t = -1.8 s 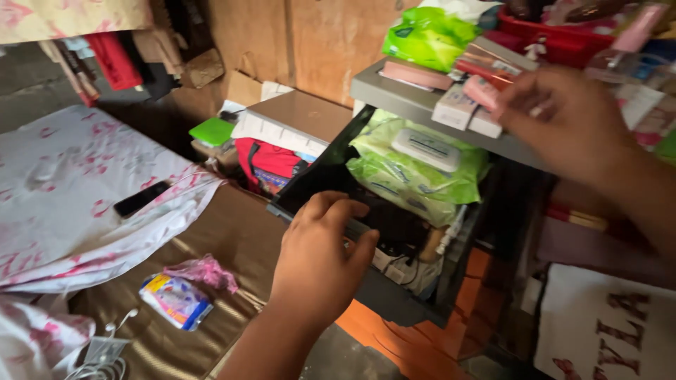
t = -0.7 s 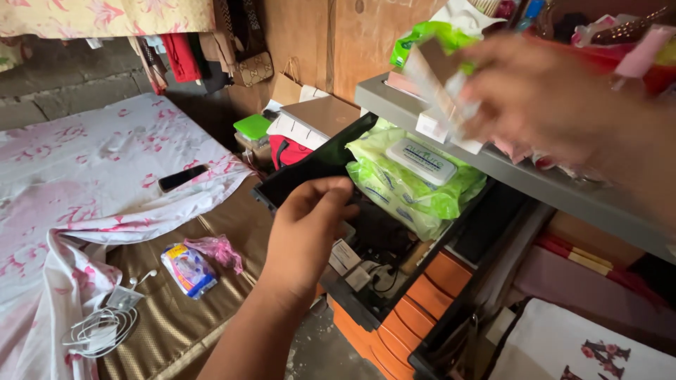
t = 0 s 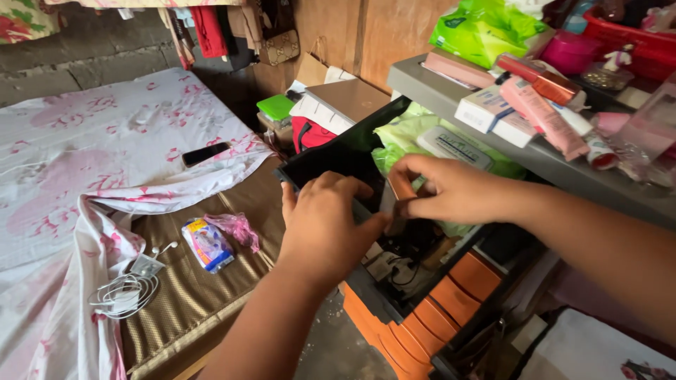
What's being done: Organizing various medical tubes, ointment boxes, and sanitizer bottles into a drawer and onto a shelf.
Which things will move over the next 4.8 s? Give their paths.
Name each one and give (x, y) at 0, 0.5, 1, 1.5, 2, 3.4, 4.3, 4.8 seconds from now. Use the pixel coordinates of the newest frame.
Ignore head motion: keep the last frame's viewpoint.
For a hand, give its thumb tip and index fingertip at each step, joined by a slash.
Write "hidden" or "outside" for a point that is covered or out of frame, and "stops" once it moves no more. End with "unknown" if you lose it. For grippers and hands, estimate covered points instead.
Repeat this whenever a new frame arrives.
pink tube: (543, 117) (543, 117) (543, 117) (543, 117) (542, 95) (548, 68) (533, 75) (533, 75)
rose-gold cosmetic box: (397, 201) (375, 227) hidden hidden hidden hidden hidden hidden
white box with blue stripes: (486, 109) (486, 109) (486, 109) (486, 109) (495, 95) (430, 101) (376, 177) (357, 188)
slim metallic red box: (537, 79) (537, 79) (537, 79) (537, 79) (537, 73) (551, 72) (545, 74) (545, 74)
left hand: (393, 223)/(367, 196) (366, 244)/(348, 243) (366, 243)/(355, 237) (445, 192)/(432, 178) (510, 107)/(461, 97) (389, 121)/(386, 124) (326, 176)/(329, 162) (319, 190)/(333, 175)
right hand: (406, 211)/(391, 183) (386, 241)/(372, 222) (385, 237)/(375, 205) (522, 101)/(556, 46) (529, 116)/(550, 59) (542, 73)/(547, 33) (400, 155)/(402, 135) (384, 183)/(386, 159)

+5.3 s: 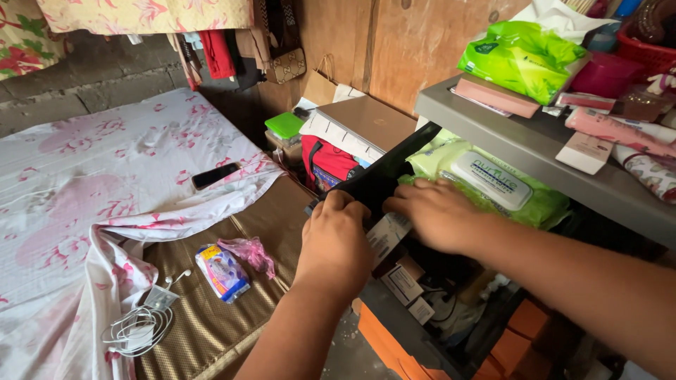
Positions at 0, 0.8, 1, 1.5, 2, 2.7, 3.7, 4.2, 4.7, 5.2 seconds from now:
white box with blue stripes: (386, 236) (479, 239) (460, 276) (439, 288) (456, 299) (446, 290) stops
pale pink and white box: (584, 152) (584, 152) (584, 152) (584, 152) (584, 152) (594, 159) (607, 92) outside (495, 239) (462, 268)
left hand: (353, 234)/(365, 216) (406, 251)/(392, 238) (417, 267)/(399, 250) (411, 268)/(397, 256) (452, 291)/(418, 272) (453, 287)/(417, 269) (451, 284)/(423, 273) (452, 285)/(427, 275) (452, 287)/(427, 274) (447, 285)/(427, 269)
right hand: (413, 215)/(388, 207) (507, 244)/(469, 212) (481, 284)/(442, 245) (461, 306)/(417, 272) (473, 315)/(436, 279) (631, 174)/(564, 134) (603, 126)/(608, 69) (656, 79)/outside (510, 241)/(486, 192) (473, 294)/(445, 258)

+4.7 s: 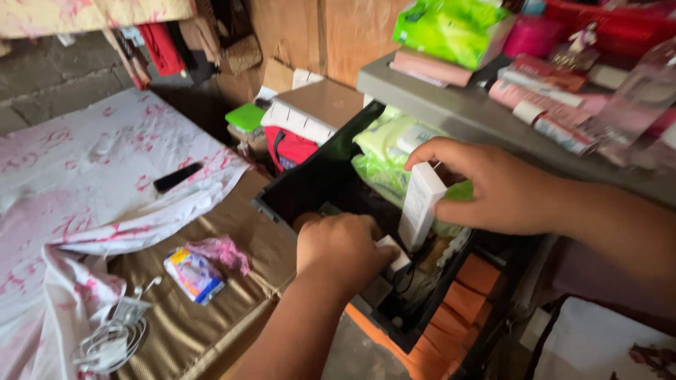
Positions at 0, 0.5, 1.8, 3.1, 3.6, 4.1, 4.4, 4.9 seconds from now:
pink tube: (537, 103) (537, 103) (537, 103) (537, 103) (511, 95) (475, 97) (462, 266) (398, 302)
pale pink and white box: (420, 206) (400, 237) (391, 234) stops
red patterned bottle with white cap: (555, 128) (555, 128) (540, 119) hidden hidden hidden hidden hidden
left hand: (394, 257)/(373, 248) (390, 256)/(373, 243) (389, 249)/(386, 226) (389, 250)/(382, 224) stops
right hand: (438, 207)/(413, 162) (414, 261)/(388, 230) (533, 145)/(548, 108) (456, 197)/(446, 186) (511, 105)/(524, 77) (481, 110)/(470, 103) (450, 244)/(433, 235) (409, 293)/(397, 268)

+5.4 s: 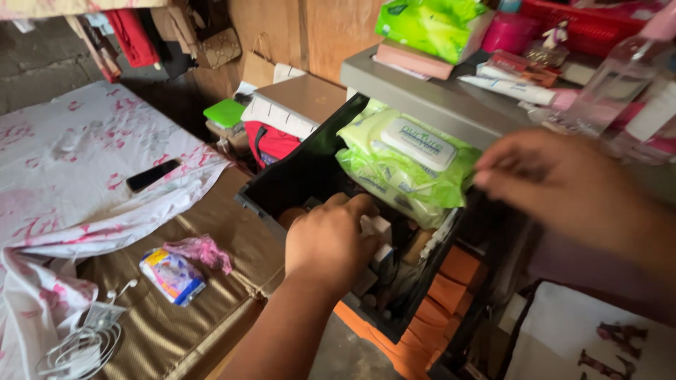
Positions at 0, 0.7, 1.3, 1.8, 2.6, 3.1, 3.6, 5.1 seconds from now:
clear spray bottle with pink cap: (613, 82) (616, 66) (443, 177) (403, 254) (390, 267) stops
left hand: (379, 239)/(370, 216) (388, 236)/(371, 206) (386, 233)/(370, 214) (387, 237)/(369, 217) (389, 234)/(368, 214) (367, 210)/(364, 203) (321, 193)/(328, 184) (333, 213)/(303, 136)
right hand: (481, 188)/(475, 179) (631, 26)/outside (472, 143)/(462, 108) (411, 244)/(400, 234) (479, 162)/(475, 149) unknown

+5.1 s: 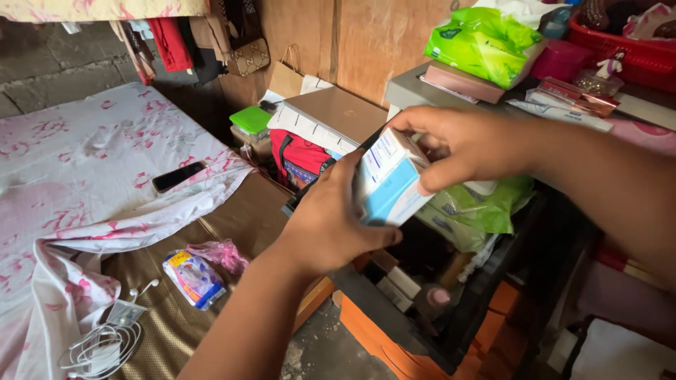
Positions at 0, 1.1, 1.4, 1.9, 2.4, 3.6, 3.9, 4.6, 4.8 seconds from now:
white box with blue stripes: (395, 294) (395, 294) (395, 294) (392, 294) (412, 229) (374, 166) (372, 168) (365, 169) (370, 171)
pale pink and white box: (405, 282) (405, 282) (405, 282) (405, 288) (430, 252) (393, 135) (392, 136) (384, 134) (389, 138)
white and light blue carton: (389, 178) (382, 184) (370, 192) (375, 186) (397, 198) stops
left hand: (394, 234)/(360, 153) (376, 219)/(363, 193) (384, 260)/(366, 210) (357, 244)/(365, 212) (353, 233)/(356, 223) (397, 193)/(357, 161) (395, 193)/(354, 161) (385, 188)/(345, 166) (385, 192)/(348, 166)
right hand: (426, 192)/(385, 145) (401, 210)/(371, 160) (402, 204)/(369, 163) (422, 312)/(376, 276) (456, 236)/(418, 198) unknown

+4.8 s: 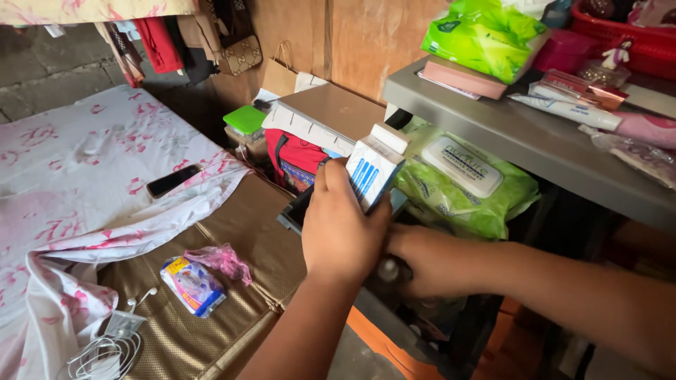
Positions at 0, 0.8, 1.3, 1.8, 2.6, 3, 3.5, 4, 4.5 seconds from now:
white box with blue stripes: (371, 174) (376, 175) (378, 178) (379, 176) (410, 197) (406, 200) (400, 198) (394, 193) (394, 197)
pale pink and white box: (389, 139) (395, 143) (396, 145) (398, 142) (438, 176) (435, 179) (430, 175) (422, 170) (423, 174)
clear spray bottle with pink cap: (436, 301) (436, 301) (422, 279) (401, 244) (404, 251) stops
green bottle: hidden hidden hidden hidden hidden hidden outside (600, 241) (441, 276)
left hand: (387, 197)/(347, 170) (386, 201)/(351, 171) (389, 202)/(352, 172) (389, 202)/(352, 174) (415, 242)/(380, 193) (416, 242)/(381, 190) (421, 236)/(385, 194) (414, 233)/(380, 190) (411, 240)/(375, 192)
right hand: (399, 293)/(368, 254) (429, 271)/(408, 275) (439, 299)/(422, 281) (405, 262)/(409, 248) (410, 316)/(406, 319) (438, 290)/(431, 289) unknown

